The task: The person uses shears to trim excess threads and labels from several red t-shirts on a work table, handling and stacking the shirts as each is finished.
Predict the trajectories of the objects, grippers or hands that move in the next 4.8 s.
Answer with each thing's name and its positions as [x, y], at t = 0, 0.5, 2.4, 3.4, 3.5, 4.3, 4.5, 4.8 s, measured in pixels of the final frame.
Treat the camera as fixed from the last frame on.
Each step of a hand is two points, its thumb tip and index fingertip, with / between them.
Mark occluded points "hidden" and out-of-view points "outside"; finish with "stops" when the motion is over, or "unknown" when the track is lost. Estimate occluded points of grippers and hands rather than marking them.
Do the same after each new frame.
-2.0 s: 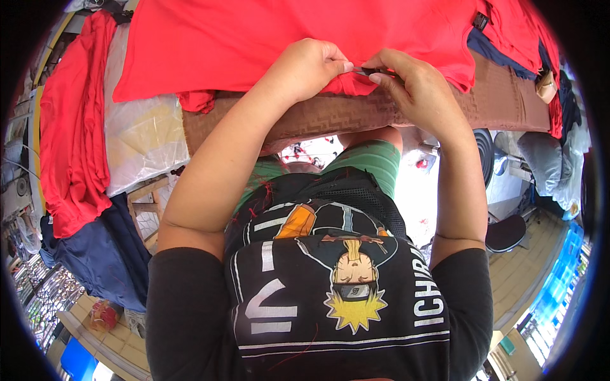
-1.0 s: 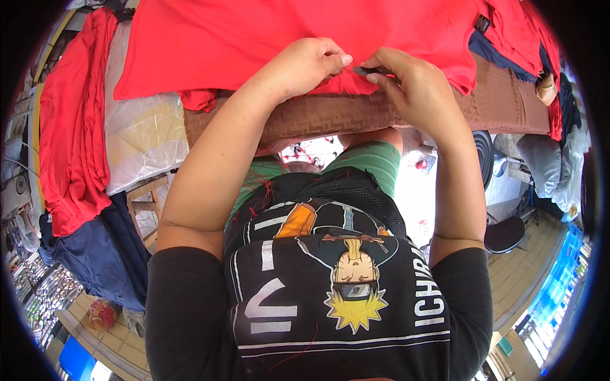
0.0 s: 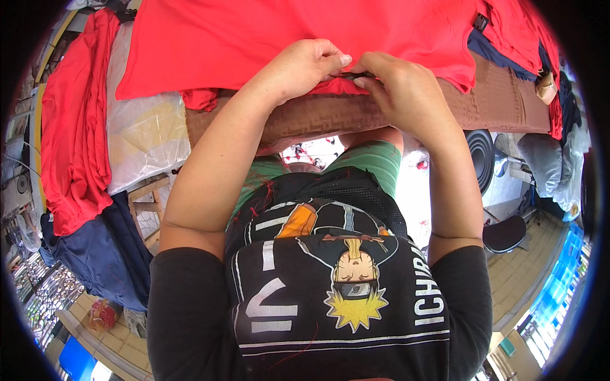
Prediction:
small thread snips: [356, 75] [397, 74] [323, 109] [332, 85] [336, 65] [383, 57] [396, 73] [372, 88]
red t-shirt: [295, 31] [307, 33] hidden [301, 23] [298, 22] [304, 30] stops
left hand: [350, 58]/[346, 67] [306, 108]/[301, 107] unknown
right hand: [363, 79]/[363, 72] [394, 82]/[391, 68] [336, 114]/[339, 105] [335, 91]/[331, 79] [337, 69]/[333, 59] [374, 63]/[375, 48] [376, 77]/[383, 56] [358, 91]/[357, 74]

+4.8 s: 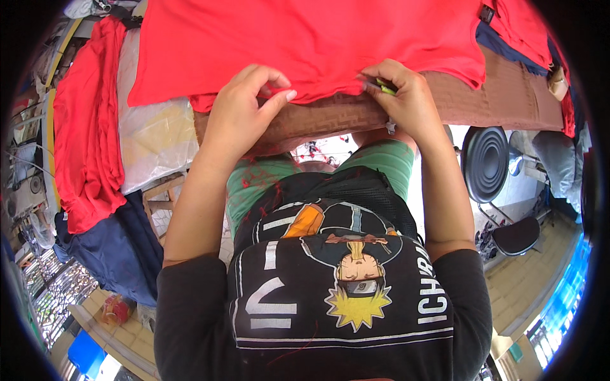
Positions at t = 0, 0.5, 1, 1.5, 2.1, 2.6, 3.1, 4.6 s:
small thread snips: [379, 86] [385, 80] [388, 79] [381, 89] [385, 91] [381, 96] [391, 89] [431, 66]
red t-shirt: [310, 31] [305, 36] [312, 24] [312, 24] [312, 20] [316, 11] [308, 11] [295, 28]
left hand: [288, 102]/[282, 89] [270, 147]/[269, 139] [337, 90]/[335, 76] [303, 142]/[314, 132] [335, 97]/[337, 84] [336, 98]/[335, 90] [342, 87]/[337, 74] [288, 143]/[282, 131]
right hand: [364, 89]/[363, 71] [366, 80]/[366, 68] [365, 77]/[367, 64] [353, 94]/[358, 86] [354, 99]/[354, 88] [350, 103]/[356, 95] [357, 97]/[358, 89] [413, 75]/[425, 58]

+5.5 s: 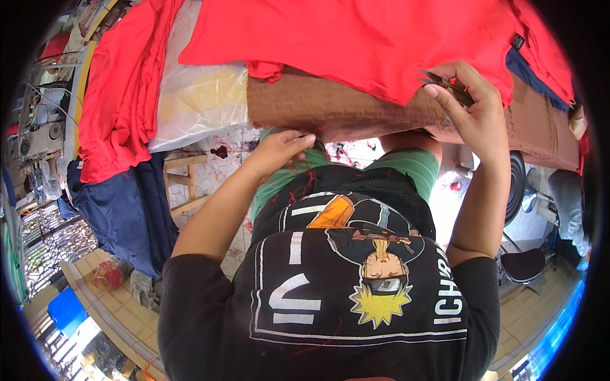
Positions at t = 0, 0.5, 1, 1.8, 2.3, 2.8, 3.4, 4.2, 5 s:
small thread snips: [444, 84] [456, 83] [446, 95] [467, 53] [451, 47] [445, 77] [443, 77] [431, 78] [453, 47]
red t-shirt: [353, 27] [353, 27] [353, 27] outside outside outside stops
left hand: [312, 141]/[307, 140] [217, 170]/[208, 159] [384, 119]/[380, 75] [373, 76]/[396, 44] [400, 85]/[399, 75] [402, 73]/[403, 61] [393, 71]/[398, 67] [386, 78]/[380, 60] [423, 68]/[420, 33]
right hand: [428, 89]/[438, 76] [441, 88]/[448, 77] [432, 98]/[432, 77] [444, 34]/[445, 38] [427, 30]/[424, 34] [412, 67]/[419, 49] [439, 90]/[439, 60] [412, 83]/[401, 56] [428, 31]/[422, 28]

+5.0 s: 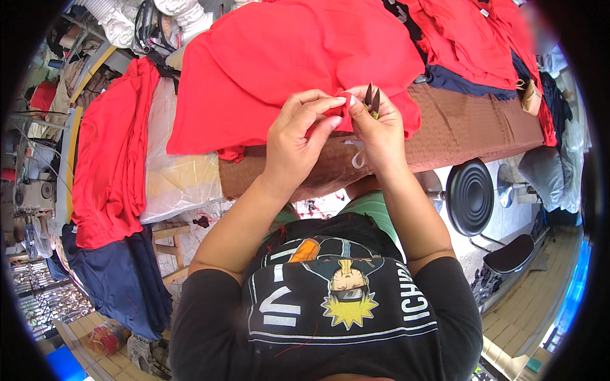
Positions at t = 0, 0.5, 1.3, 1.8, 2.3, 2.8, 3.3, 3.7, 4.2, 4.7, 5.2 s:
small thread snips: [372, 103] [368, 105] [347, 116] [348, 117] [440, 87] [403, 80] [369, 41] [315, 79] [293, 100] [378, 37] outside
red t-shirt: [295, 67] [296, 66] [297, 68] [297, 69] [272, 51] [272, 51] [263, 44] [235, 43] [197, 62] [185, 36] [248, 60]
left hand: [347, 131]/[340, 103] [333, 123]/[331, 101] [324, 118]/[323, 105] [326, 120]/[326, 108] [156, 83]/[151, 76] [222, 125]/[211, 122] [142, 83]/[146, 77] [91, 53]/[99, 42] unknown
right hand: [348, 96]/[344, 95] [341, 106]/[339, 105] [344, 125]/[341, 106] [345, 126]/[344, 112] [436, 92]/[440, 79] [377, 79]/[388, 64] [352, 37]/[353, 39] [290, 92]/[314, 67] [276, 104]/[281, 100] [511, 97]/[505, 90] outside

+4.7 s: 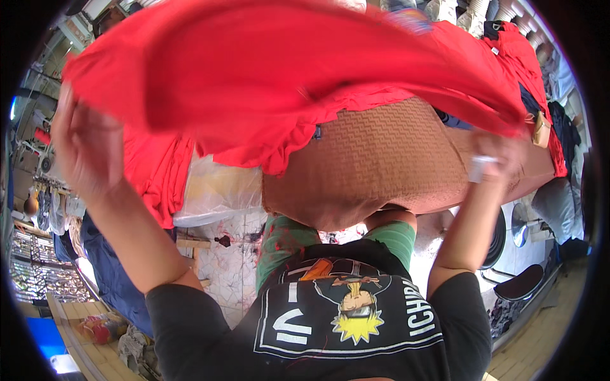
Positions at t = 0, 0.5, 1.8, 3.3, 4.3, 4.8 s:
small thread snips: [404, 82] [464, 46] hidden [423, 56] hidden hidden
red t-shirt: [281, 62] [297, 93] [70, 136] [180, 133] stops
red t-shirt: hidden hidden [303, 69] [355, 52] [413, 108] [381, 91]
left hand: [66, 101]/[87, 61] [203, 107]/[239, 110] [42, 159]/[48, 159] outside [296, 18]/[291, 16] outside
right hand: [504, 123]/[500, 119] [443, 39]/[441, 43] outside [407, 50]/[406, 45] [546, 64]/[535, 45] unknown

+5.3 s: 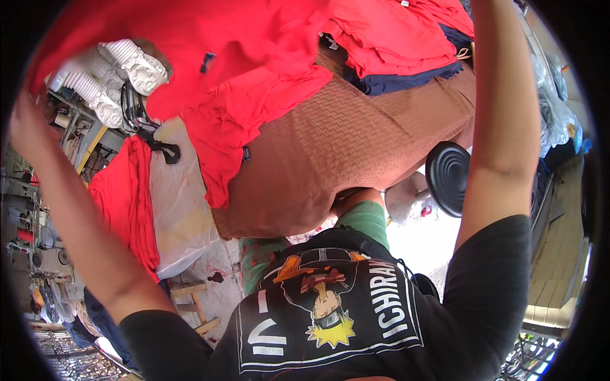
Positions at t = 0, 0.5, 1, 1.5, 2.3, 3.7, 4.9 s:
small thread snips: hidden [412, 130] hidden hidden [402, 148] [357, 154] [358, 137]
red t-shirt: [210, 33] [263, 134] [254, 157] [133, 91] [286, 144] [271, 161] [271, 161]
right hand: outside [401, 138]/[403, 133] [434, 68]/[419, 58] unknown

